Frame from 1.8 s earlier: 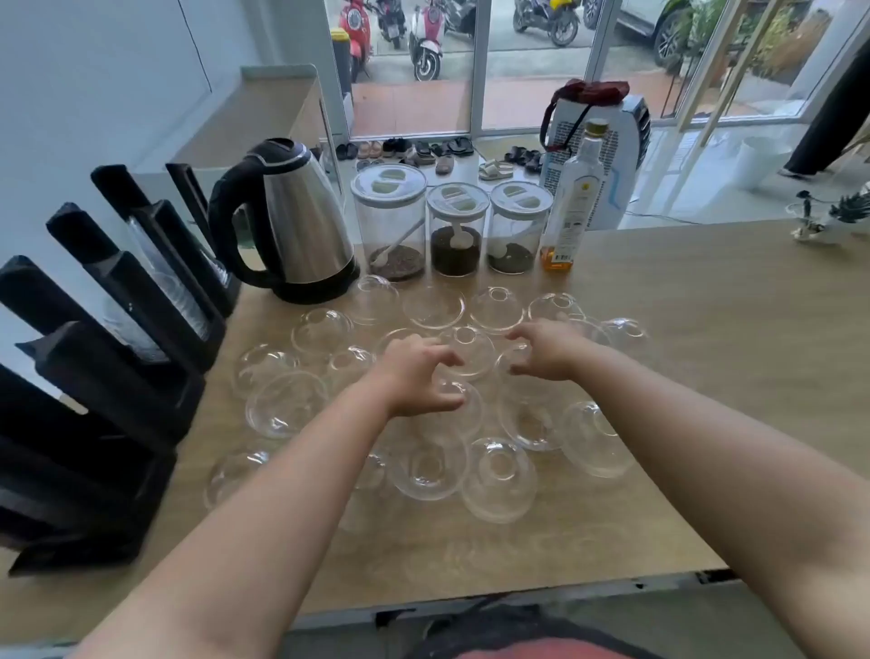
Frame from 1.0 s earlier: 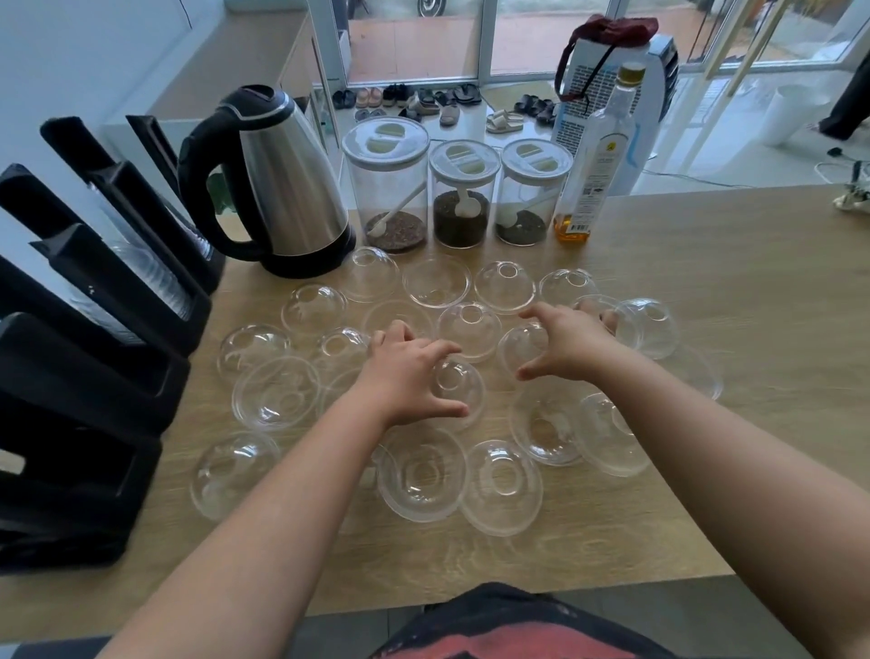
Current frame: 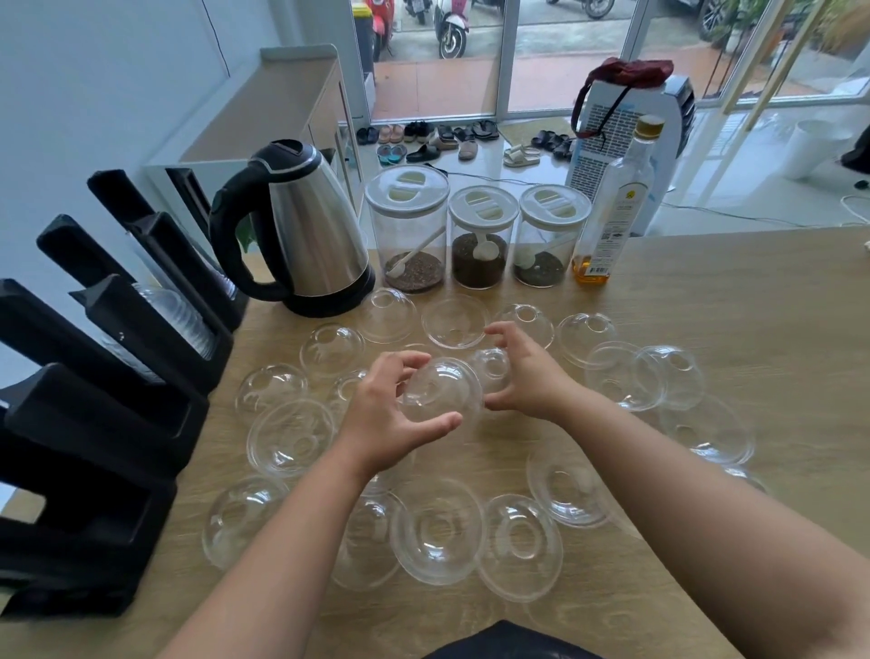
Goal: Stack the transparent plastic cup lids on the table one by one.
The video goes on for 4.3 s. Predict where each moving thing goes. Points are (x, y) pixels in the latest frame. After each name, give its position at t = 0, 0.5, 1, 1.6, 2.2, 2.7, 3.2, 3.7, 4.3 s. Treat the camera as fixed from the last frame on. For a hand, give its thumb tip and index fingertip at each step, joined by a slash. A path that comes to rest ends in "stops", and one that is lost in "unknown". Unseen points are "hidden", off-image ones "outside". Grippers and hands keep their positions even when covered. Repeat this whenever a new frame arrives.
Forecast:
clear plastic dome lid: (439, 390) (474, 367) (496, 393) (491, 400) hidden hidden hidden hidden hidden
clear plastic dome lid: (489, 372) (492, 396) hidden hidden hidden hidden hidden hidden hidden
clear plastic dome lid: (624, 376) (624, 376) (624, 376) (603, 353) (510, 391) (511, 393) (508, 395) hidden hidden
clear plastic dome lid: (416, 372) (416, 372) (416, 372) (416, 372) (415, 353) (434, 322) (494, 371) (498, 390) (496, 390)
left hand: (459, 421)/(431, 361) (494, 387)/(476, 332) (511, 415)/(502, 358) (449, 399)/(427, 331) (420, 377)/(419, 373) (415, 343)/(416, 335) (461, 380)/(459, 366) (483, 375)/(471, 364) (477, 370)/(459, 363)
right hand: (478, 406)/(482, 331) (495, 424)/(518, 303) (597, 404)/(607, 298) (580, 387)/(582, 301) (500, 432)/(518, 345) (513, 437)/(516, 360) (528, 418)/(526, 346) (514, 404)/(511, 356) (504, 387)/(502, 352)

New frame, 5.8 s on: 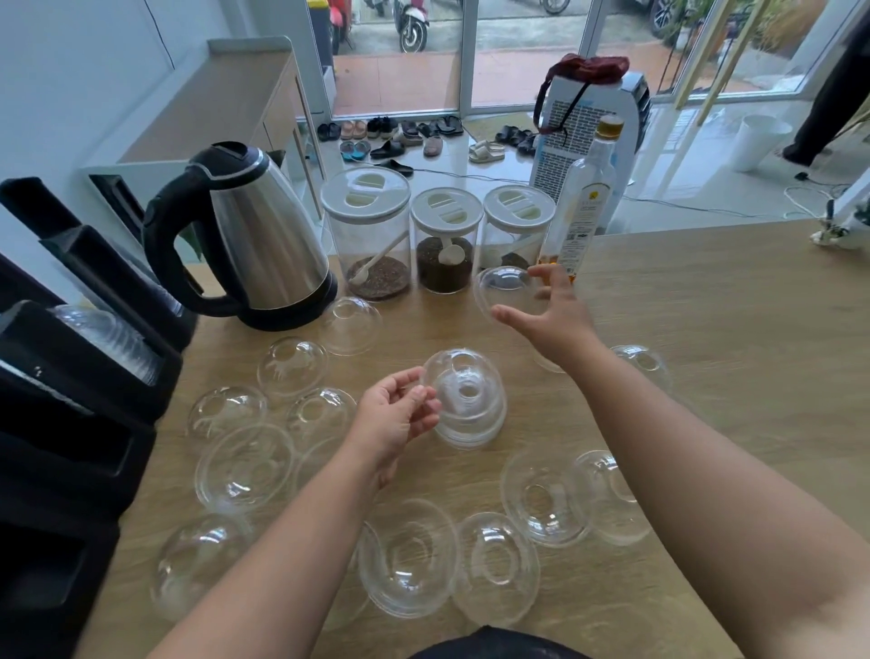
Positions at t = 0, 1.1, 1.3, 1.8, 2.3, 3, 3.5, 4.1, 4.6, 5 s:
clear plastic dome lid: (510, 295) (468, 398) (469, 400) (465, 398) (465, 398) hidden hidden hidden hidden hidden
clear plastic dome lid: (558, 343) (558, 343) (558, 343) (558, 343) (552, 348) (470, 392) (467, 400) hidden hidden hidden
clear plastic dome lid: (349, 325) (349, 325) (349, 325) (349, 325) (353, 323) (369, 332) (419, 324) (460, 383) (466, 404) (468, 416)
left hand: (424, 389)/(425, 375) (425, 392)/(428, 378) (442, 386)/(441, 369) (418, 354)/(410, 332) (372, 342)/(348, 310) (388, 349)/(370, 329) (435, 353)/(404, 304) (482, 410)/(452, 338) (486, 434)/(454, 361) (516, 511)/(483, 433)
right hand: (491, 309)/(524, 272) (467, 433)/(462, 363) (469, 435)/(465, 366) (497, 367)/(508, 316) (531, 356)/(552, 320) (460, 422)/(455, 361) (456, 433)/(460, 362) (488, 444)/(507, 339) (533, 532)/(516, 385) (547, 553)/(489, 453)

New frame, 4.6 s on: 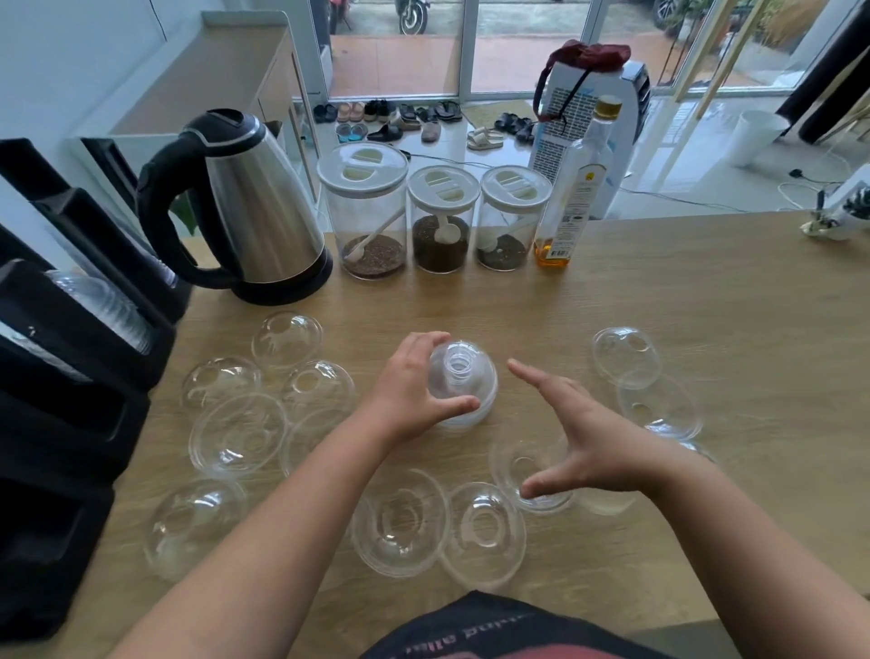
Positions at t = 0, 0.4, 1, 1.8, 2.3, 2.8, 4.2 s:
clear plastic dome lid: (534, 470) (534, 470) (548, 341) (458, 380) hidden hidden hidden
clear plastic dome lid: (481, 534) (481, 534) (489, 536) (441, 348) (453, 372) (456, 376) hidden
clear plastic dome lid: (600, 467) (600, 467) (600, 467) (600, 467) (600, 467) (600, 467) (472, 366)
left hand: (479, 406)/(449, 336) (505, 473)/(475, 401) (500, 587)/(516, 485) (463, 386)/(435, 297) (471, 401)/(458, 330) (481, 402)/(460, 321) (497, 392)/(439, 324)
right hand: (522, 496)/(509, 357) (535, 519)/(481, 423) (538, 379)/(582, 323) (449, 420)/(492, 379) (455, 425)/(494, 380) (487, 418)/(512, 375) (701, 530)/(678, 446)

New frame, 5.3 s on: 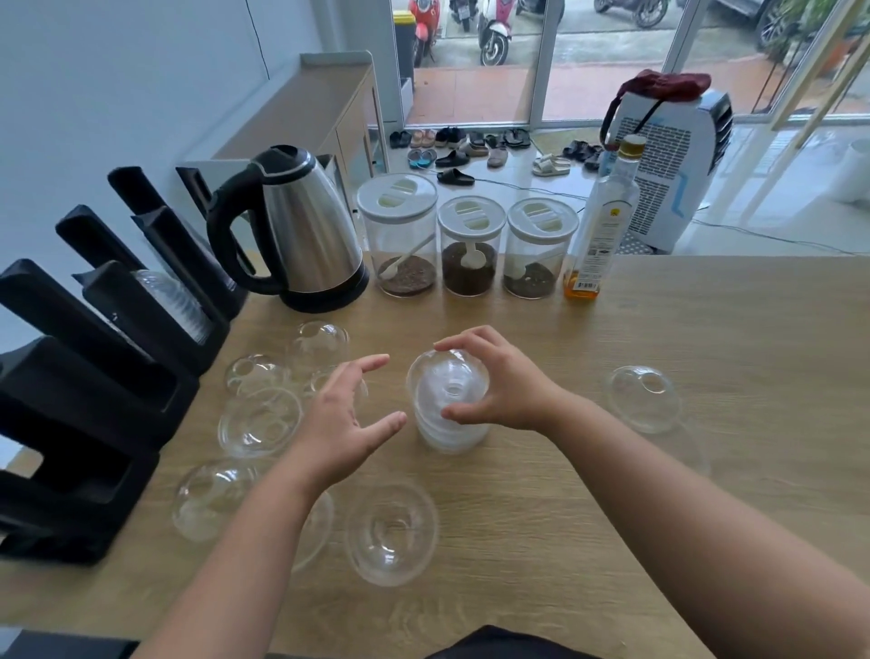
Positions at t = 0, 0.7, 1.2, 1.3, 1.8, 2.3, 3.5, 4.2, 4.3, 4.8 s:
clear plastic dome lid: (643, 398) (643, 398) (643, 398) (643, 398) (648, 397) (614, 380) (588, 389) (571, 393) (577, 399) (551, 345)
clear plastic dome lid: (673, 450) (673, 450) (673, 450) (673, 450) (650, 447) (661, 437) (638, 433) (653, 441) (653, 441) (655, 419)
left hand: (405, 417)/(389, 356) (412, 447)/(411, 400) (601, 422)/(613, 382) (622, 400)/(637, 365) (627, 401)/(667, 380) (628, 402)/(616, 370) (607, 409)/(595, 382) (606, 409)/(552, 349) (609, 421)/(554, 354) (585, 377)/(538, 304)
right hand: (444, 411)/(435, 347) (461, 415)/(462, 330) (644, 498)/(647, 384) (659, 506)/(679, 386) (617, 487)/(701, 418) (637, 473)/(697, 443) (656, 438)/(656, 429) (629, 467)/(671, 404) (630, 465)/(670, 405) (636, 448)/(669, 384)

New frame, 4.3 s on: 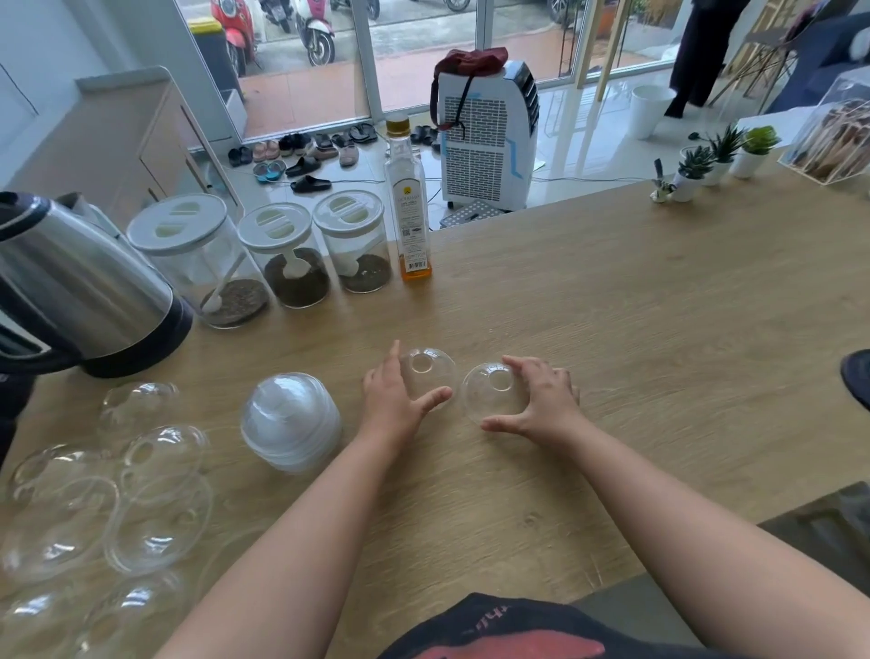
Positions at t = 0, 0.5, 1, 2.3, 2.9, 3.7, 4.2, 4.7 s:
clear plastic dome lid: (427, 376) (356, 338) (281, 410) hidden hidden hidden hidden hidden
clear plastic dome lid: (495, 393) (479, 376) (407, 390) (272, 413) (242, 428) hidden hidden hidden
clear plastic dome lid: (255, 582) (255, 582) (255, 582) (255, 582) (198, 527) (265, 396) (277, 410) (277, 410)
clear plastic dome lid: (132, 620) (132, 620) (132, 620) (132, 620) (132, 620) hidden hidden (154, 623)
clear plastic dome lid: (158, 523) (158, 523) (158, 523) (158, 523) (158, 523) (158, 523) (154, 535) (26, 563)
left hand: (452, 388)/(393, 341) (388, 360)/(324, 301) (317, 411)/(248, 371) (289, 624)/(249, 503) (193, 541)/(163, 452) (183, 555)/(161, 506) (170, 546)/(169, 542) outside
right hand: (479, 423)/(504, 356) (468, 408)/(486, 338) (403, 427)/(409, 346) (260, 446)/(263, 364) (249, 477)/(263, 395) (254, 432)/(245, 344) (256, 453)/(247, 354) outside/(103, 602)

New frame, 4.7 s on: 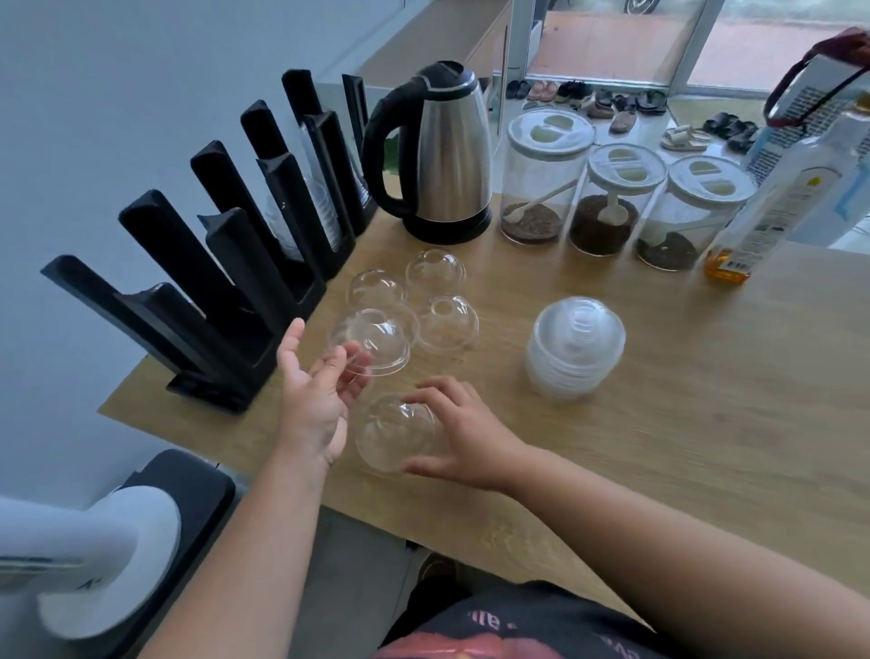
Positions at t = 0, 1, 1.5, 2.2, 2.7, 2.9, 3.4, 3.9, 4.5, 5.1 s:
clear plastic dome lid: (398, 432) (442, 412) (576, 335) (580, 338) hidden hidden hidden hidden hidden hidden
clear plastic dome lid: (370, 342) (359, 353) (408, 302) (550, 296) (586, 330) (582, 331) stops
clear plastic dome lid: (402, 337) (402, 337) (402, 337) (402, 337) (402, 337) (402, 337) (402, 337) (402, 337) (364, 334) (397, 300)
clear plastic dome lid: (322, 379) (322, 379) (322, 379) (322, 379) (322, 379) (322, 379) (322, 379) (322, 379) (347, 373) (380, 348)
left hand: (340, 349)/(311, 320) (386, 374)/(348, 312) (424, 323)/(394, 263) (565, 320)/(549, 252) (602, 354)/(587, 282) (595, 356)/(580, 283) (514, 302)/(511, 262) (344, 395)/(328, 319) (357, 390)/(351, 329) (376, 365)/(350, 300)
right hand: (403, 465)/(403, 399) (416, 445)/(433, 372) (540, 361)/(591, 291) (550, 346)/(604, 286) (586, 369)/(633, 305) (585, 365)/(624, 309) (594, 341)/(625, 291) (421, 386)/(439, 315) (357, 377)/(421, 310) (395, 360)/(455, 309)

